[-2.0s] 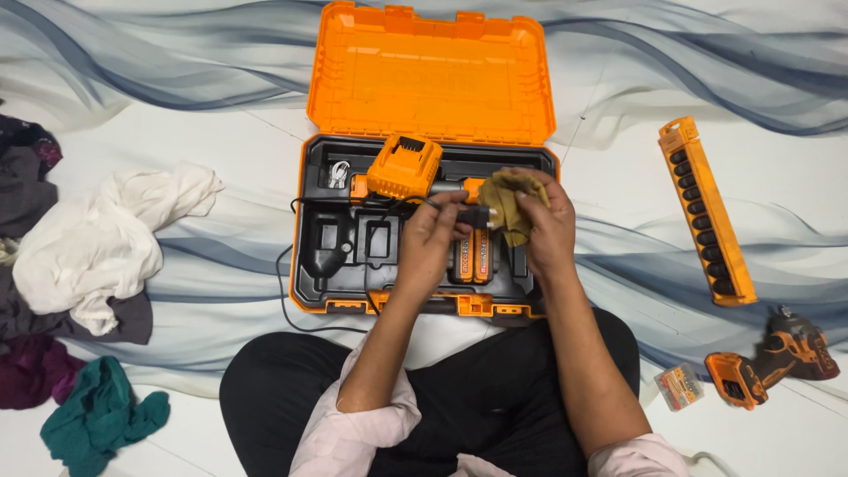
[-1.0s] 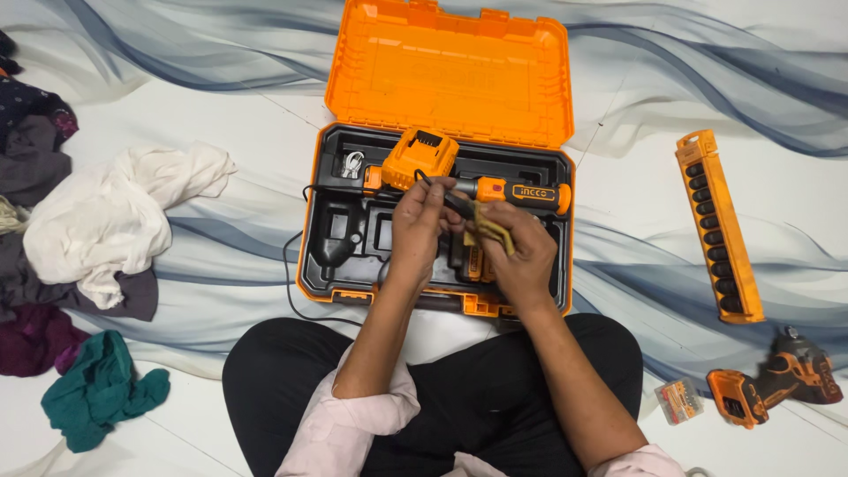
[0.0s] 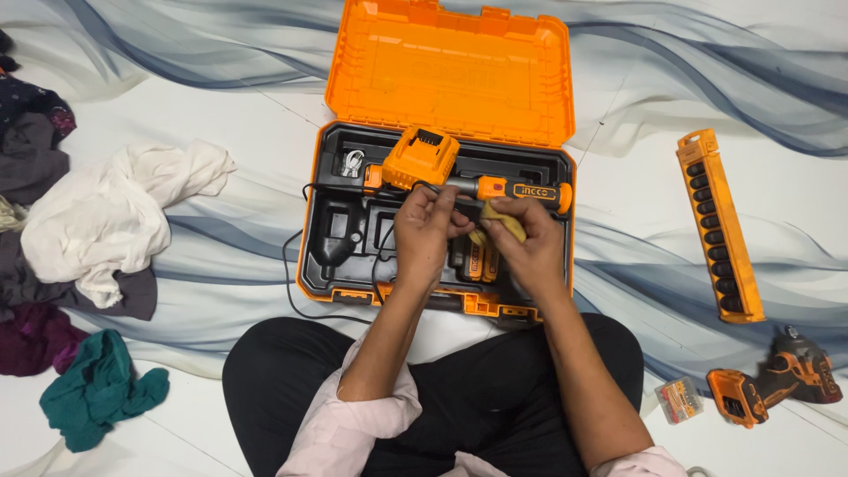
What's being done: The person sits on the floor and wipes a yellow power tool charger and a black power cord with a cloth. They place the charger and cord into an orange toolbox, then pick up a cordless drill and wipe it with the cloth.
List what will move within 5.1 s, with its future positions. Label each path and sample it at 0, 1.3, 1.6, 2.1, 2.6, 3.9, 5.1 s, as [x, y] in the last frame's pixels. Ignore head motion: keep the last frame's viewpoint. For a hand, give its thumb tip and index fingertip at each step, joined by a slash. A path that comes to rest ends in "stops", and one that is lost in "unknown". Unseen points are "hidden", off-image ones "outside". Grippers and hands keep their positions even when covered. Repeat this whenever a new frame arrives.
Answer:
black power cord: [424, 205] [427, 198] [430, 199] [434, 194] [438, 196] [456, 205] [421, 240]
olive-yellow cloth: [498, 225] [477, 240] [485, 242] [487, 223] [477, 203] [527, 218] [537, 239]
left hand: [451, 192]/[456, 199] [466, 201]/[459, 189] [466, 201]/[460, 191] [449, 193]/[455, 175] [463, 197]/[462, 166] [465, 208]/[457, 180] [493, 230]/[483, 201]
right hand: [491, 222]/[497, 208] [498, 211]/[506, 207] [489, 218]/[506, 214] [481, 231]/[490, 209] [490, 225]/[482, 206] [532, 215]/[529, 197] [532, 213]/[523, 214]

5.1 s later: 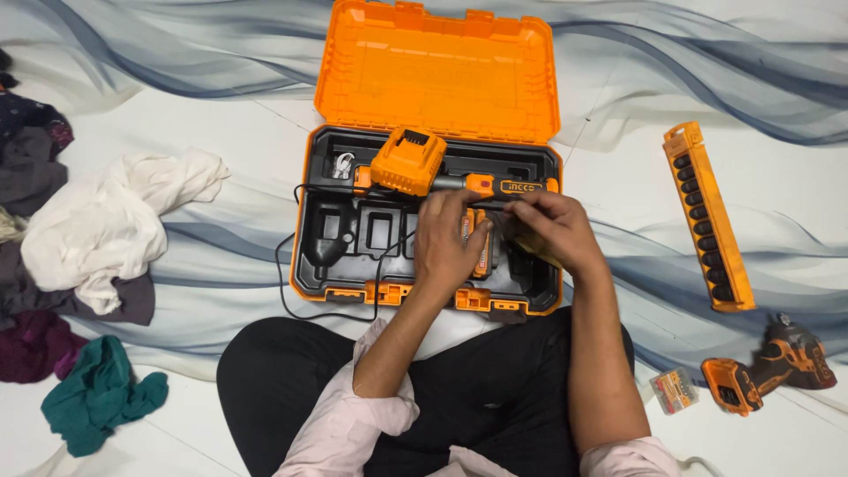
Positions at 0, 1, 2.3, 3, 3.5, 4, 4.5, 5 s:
black power cord: [411, 238] [447, 255] [445, 220] [429, 172] [400, 196] [440, 181] [425, 143] [410, 166]
left hand: [482, 226]/[470, 197] [360, 226]/[351, 218] [424, 186]/[423, 188] [376, 143]/[395, 132] [369, 127]/[391, 127] [433, 165]/[448, 184] [384, 133]/[415, 137] [406, 136]/[418, 115]
right hand: [520, 208]/[512, 209] [563, 179]/[557, 180] [499, 218]/[493, 198] [450, 220]/[450, 197] [415, 251]/[415, 229] [443, 181]/[453, 166] [462, 167]/[461, 151] [421, 234]/[419, 219]

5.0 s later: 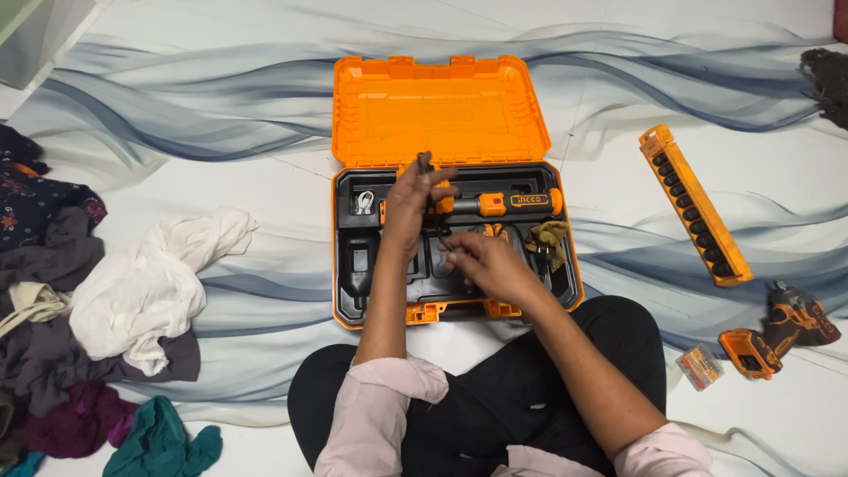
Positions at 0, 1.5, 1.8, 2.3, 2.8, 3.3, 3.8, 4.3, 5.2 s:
black power cord: [432, 199] [417, 188] [426, 194] [437, 184] [422, 172] [426, 183] [461, 202] [454, 202] [445, 199]
left hand: [425, 174]/[430, 156] [391, 168]/[410, 154] [415, 172]/[431, 158] [418, 173]/[447, 183] [392, 168]/[421, 159] [407, 168]/[431, 158] [456, 186]/[464, 207] [468, 204]/[461, 218] [450, 189]/[451, 206]
right hand: [452, 255]/[446, 244] [464, 258]/[453, 235] [446, 238]/[446, 226] [494, 180]/[490, 175] [515, 209]/[509, 196] [462, 269]/[446, 241] [472, 211]/[473, 193] [476, 197]/[466, 184] [457, 202]/[450, 179]

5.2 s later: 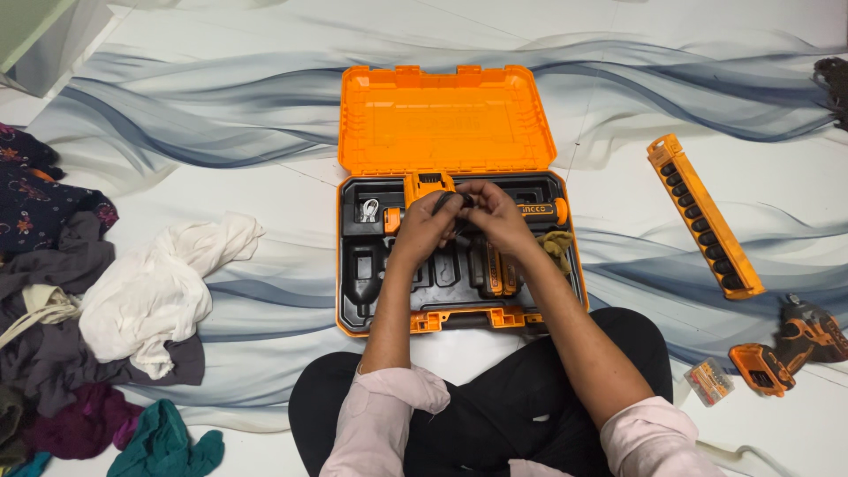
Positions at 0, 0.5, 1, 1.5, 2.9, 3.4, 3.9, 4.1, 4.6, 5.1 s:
black power cord: [452, 207] [457, 205] [453, 210] [460, 214] [461, 204] [467, 224] [462, 223] [466, 220] [471, 217] [465, 213]
left hand: [457, 198]/[458, 215] [454, 218]/[452, 196] [448, 208]/[441, 184] [457, 216]/[455, 191] [453, 201]/[450, 191] [459, 197]/[459, 202] [464, 202]/[466, 203] [465, 202]/[464, 203] [460, 228]/[460, 203] [454, 209]/[454, 194]
right hand: [464, 210]/[458, 187] [471, 199]/[469, 183] [466, 209]/[469, 190] [473, 210]/[474, 189] [479, 209]/[479, 191] [495, 183]/[503, 172] [475, 215]/[464, 199] [463, 229]/[467, 204] [483, 209]/[484, 192] [482, 224]/[483, 196]

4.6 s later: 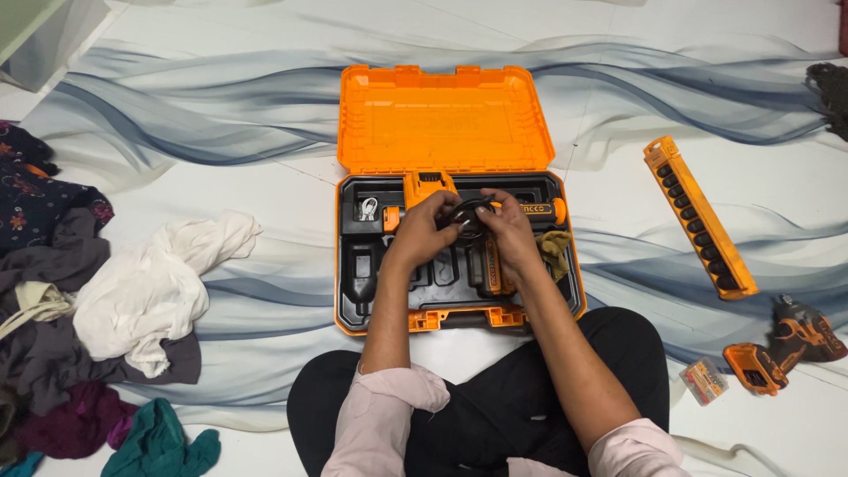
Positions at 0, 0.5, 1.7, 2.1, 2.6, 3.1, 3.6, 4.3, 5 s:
orange-yellow battery charger: [428, 187] [428, 187] [428, 187] [428, 187] [428, 187] [428, 187] [434, 194] [469, 189] [489, 210]
black power cord: [468, 219] [462, 214] [459, 216] [462, 214] [469, 214] [471, 225] [456, 234] [482, 242] [524, 258]
left hand: [457, 230]/[457, 204] [451, 210]/[451, 195] [439, 202]/[434, 188] [443, 200]/[447, 206] [453, 201]/[459, 209] [468, 220]/[461, 211] [428, 198]/[401, 190] [456, 211]/[437, 194] [472, 241]/[490, 217]
right hand: [480, 210]/[482, 193] [479, 226]/[480, 197] [484, 211]/[476, 223] [486, 203]/[485, 219] [482, 208]/[487, 204] [476, 220]/[472, 207] [469, 200]/[461, 216] [497, 219]/[496, 204] [544, 251]/[536, 232]

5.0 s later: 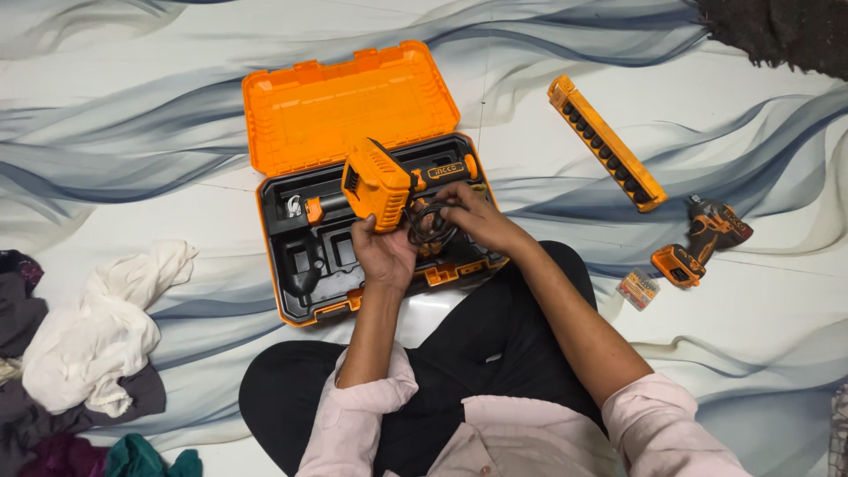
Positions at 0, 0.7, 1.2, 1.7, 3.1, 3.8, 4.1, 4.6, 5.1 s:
orange-yellow battery charger: [375, 184] [382, 172] [386, 175] [379, 171] [349, 164] stops
black power cord: [429, 224] [422, 242] [423, 242] [417, 241] [404, 224] stops
olive-yellow cloth: [469, 205] [475, 202] [544, 197] [543, 209] [469, 210] [466, 195] [503, 178] [455, 212] [460, 209]
left hand: [371, 217]/[388, 192] [372, 214]/[391, 190] [374, 215]/[393, 192] [367, 213]/[387, 186] [350, 202]/[367, 183] stops
right hand: [447, 213]/[440, 197] [480, 207]/[485, 185] [564, 181]/[560, 176] [547, 185]/[556, 184] [474, 210]/[460, 197] [483, 207]/[470, 193] [509, 183]/[501, 170] [461, 223]/[455, 215] [463, 226]/[453, 212]

